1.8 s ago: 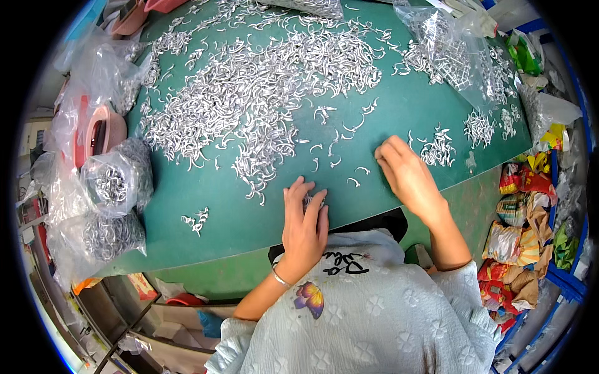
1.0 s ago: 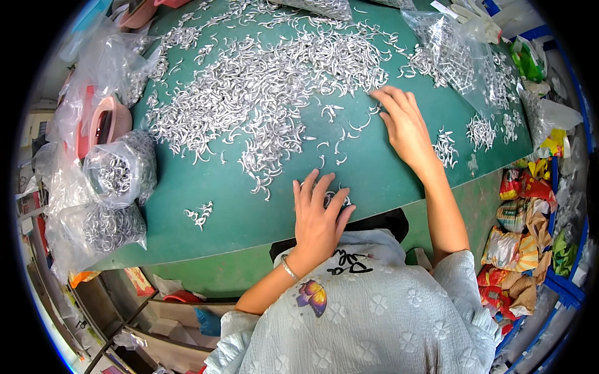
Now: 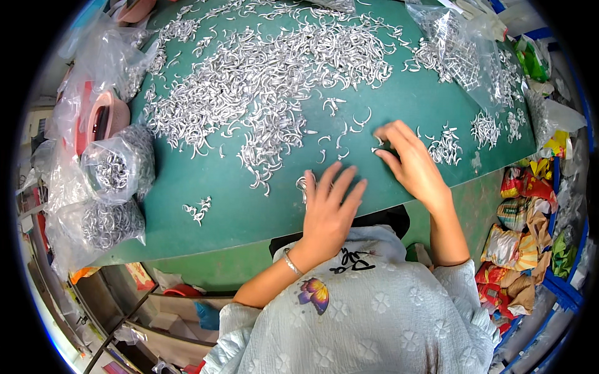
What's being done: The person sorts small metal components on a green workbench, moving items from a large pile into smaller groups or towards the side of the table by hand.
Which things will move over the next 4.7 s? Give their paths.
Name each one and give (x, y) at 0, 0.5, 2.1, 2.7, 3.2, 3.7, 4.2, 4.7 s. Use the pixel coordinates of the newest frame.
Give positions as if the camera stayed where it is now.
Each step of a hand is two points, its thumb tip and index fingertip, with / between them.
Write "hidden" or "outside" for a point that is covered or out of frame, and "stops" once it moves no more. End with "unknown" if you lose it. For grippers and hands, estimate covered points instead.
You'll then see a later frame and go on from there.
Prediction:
left hand: (354, 204)/(361, 186) (338, 205)/(338, 187) (333, 203)/(331, 180) unknown
right hand: (381, 147)/(381, 137) (392, 148)/(394, 126) (368, 165)/(367, 145) (358, 172)/(356, 152) (377, 138)/(378, 123) (352, 180)/(339, 162) (339, 172)/(333, 155) (338, 210)/(325, 160)

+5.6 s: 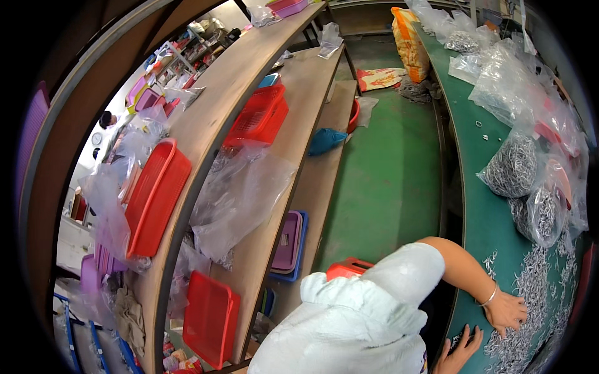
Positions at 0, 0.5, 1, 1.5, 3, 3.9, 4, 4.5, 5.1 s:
handful of curved silver metal pieces: (456, 343) (469, 304) (490, 243) (494, 248) stops
left hand: (496, 339)/(512, 327) (469, 259)/(480, 242) (479, 261)/(495, 249) (477, 316)/(502, 314) (454, 348)/(474, 356) (472, 328)/(484, 335) (472, 329)/(483, 335) (473, 321)/(487, 323) (471, 314)/(487, 316)
right hand: (447, 339)/(469, 325) (454, 306)/(479, 293) (474, 250)/(494, 238) (471, 340)/(484, 334) (465, 371)/(481, 372) outside (458, 373)/outside (465, 361)/(474, 361) (465, 335)/(472, 334)

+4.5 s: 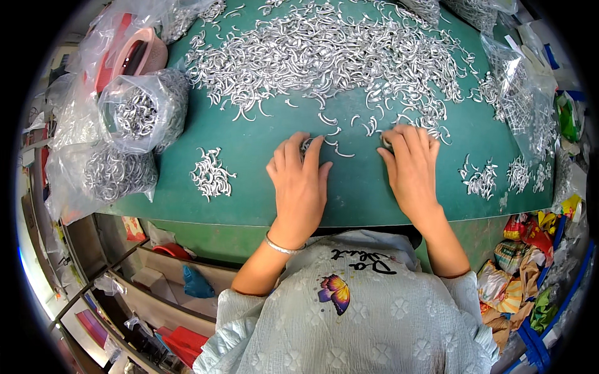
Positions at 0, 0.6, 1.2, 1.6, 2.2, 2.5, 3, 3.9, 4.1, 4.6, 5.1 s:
small bunch of silver metal hooks: (307, 145) (302, 152) (302, 152) (302, 152) (303, 150) (317, 190) (319, 191) (295, 194) (292, 185) (279, 163) (233, 166)
left hand: (319, 165)/(321, 143) (306, 182)/(305, 158) (321, 202)/(316, 177) (312, 206)/(311, 186) (341, 208)/(334, 180) (325, 201)/(325, 187) (329, 204)/(326, 186) (297, 211)/(290, 187) (287, 196)/(277, 178) (289, 177)/(284, 164) (253, 169)/(252, 157)
right hand: (385, 156)/(387, 141) (339, 182)/(336, 172) (329, 193)/(329, 184) (332, 173)/(326, 162) (317, 146)/(314, 140) (343, 143)/(341, 139) (315, 160)/(312, 151) (320, 136)/(317, 130) (296, 162)/(287, 158) (363, 156)/(359, 145) (350, 171)/(352, 147)

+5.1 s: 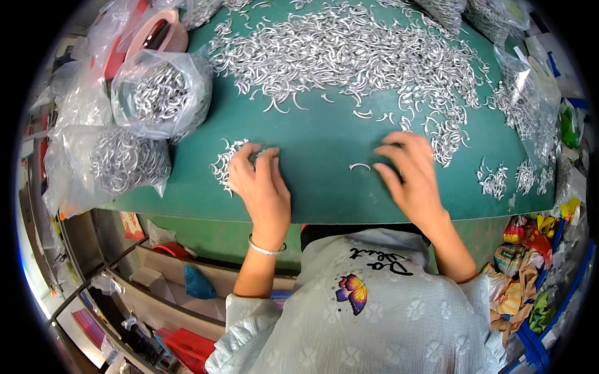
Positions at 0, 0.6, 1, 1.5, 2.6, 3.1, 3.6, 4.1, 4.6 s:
left hand: (279, 162)/(280, 149) (345, 179)/(353, 154) (351, 171)/(356, 151) (355, 172)/(357, 162) (362, 165)/(366, 157) (390, 207)/(401, 186) (400, 188)/(424, 163) (410, 98)/(418, 73) (372, 135)/(383, 120)
right hand: (378, 168)/(382, 145) (423, 161)/(424, 143) (387, 149)/(389, 142) (414, 179)/(417, 171) (429, 193)/(432, 185) (413, 198)/(424, 177) (454, 179)/(462, 177) (417, 133)/(434, 104) (415, 148)/(410, 128)

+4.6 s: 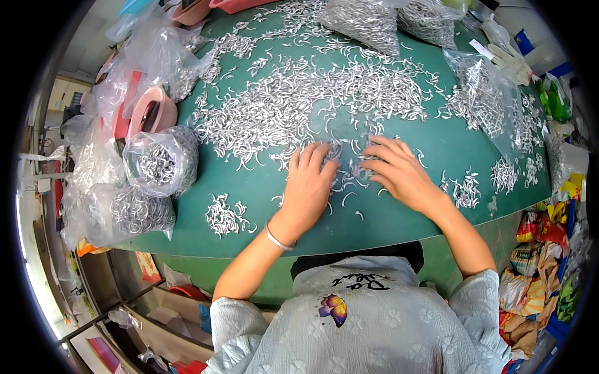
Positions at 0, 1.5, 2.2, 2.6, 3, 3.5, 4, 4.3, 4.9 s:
left hand: (331, 174)/(337, 159) (329, 190)/(334, 175) (354, 205)/(361, 190) (376, 199)/(382, 181) (385, 215)/(394, 200) (367, 218)/(382, 201) (368, 217)/(382, 205) (367, 217)/(381, 205) (372, 216)/(386, 206)
right hand: (373, 178)/(363, 161) (410, 178)/(413, 173) (419, 201)/(424, 195) (417, 207)/(423, 200) (409, 188)/(415, 185) (413, 212)/(421, 202) (417, 188)/(425, 179) (409, 183)/(416, 178) (418, 175)/(424, 168)

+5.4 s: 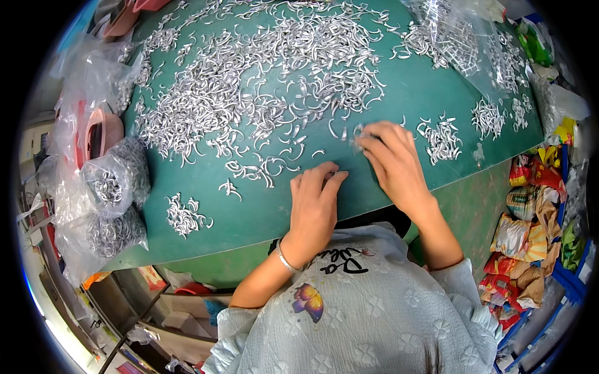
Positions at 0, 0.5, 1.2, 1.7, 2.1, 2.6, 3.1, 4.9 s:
small cluster of silver metal clips: (358, 137) (369, 165) (364, 175) (365, 179) (353, 182) (353, 182) (354, 183) (343, 188)
left hand: (332, 186)/(344, 173) (329, 189)/(340, 174) (349, 190)/(360, 164) (348, 192)/(358, 168) (353, 202)/(345, 159) (348, 197)/(341, 161) (329, 191)/(339, 171) (336, 180)/(339, 156)
right hand: (369, 151)/(364, 138) (396, 144)/(399, 135) (397, 165)/(395, 152) (384, 173)/(377, 162) (386, 178)/(384, 166) (390, 144)/(390, 132) (358, 164)/(356, 151) (375, 145)/(373, 133)

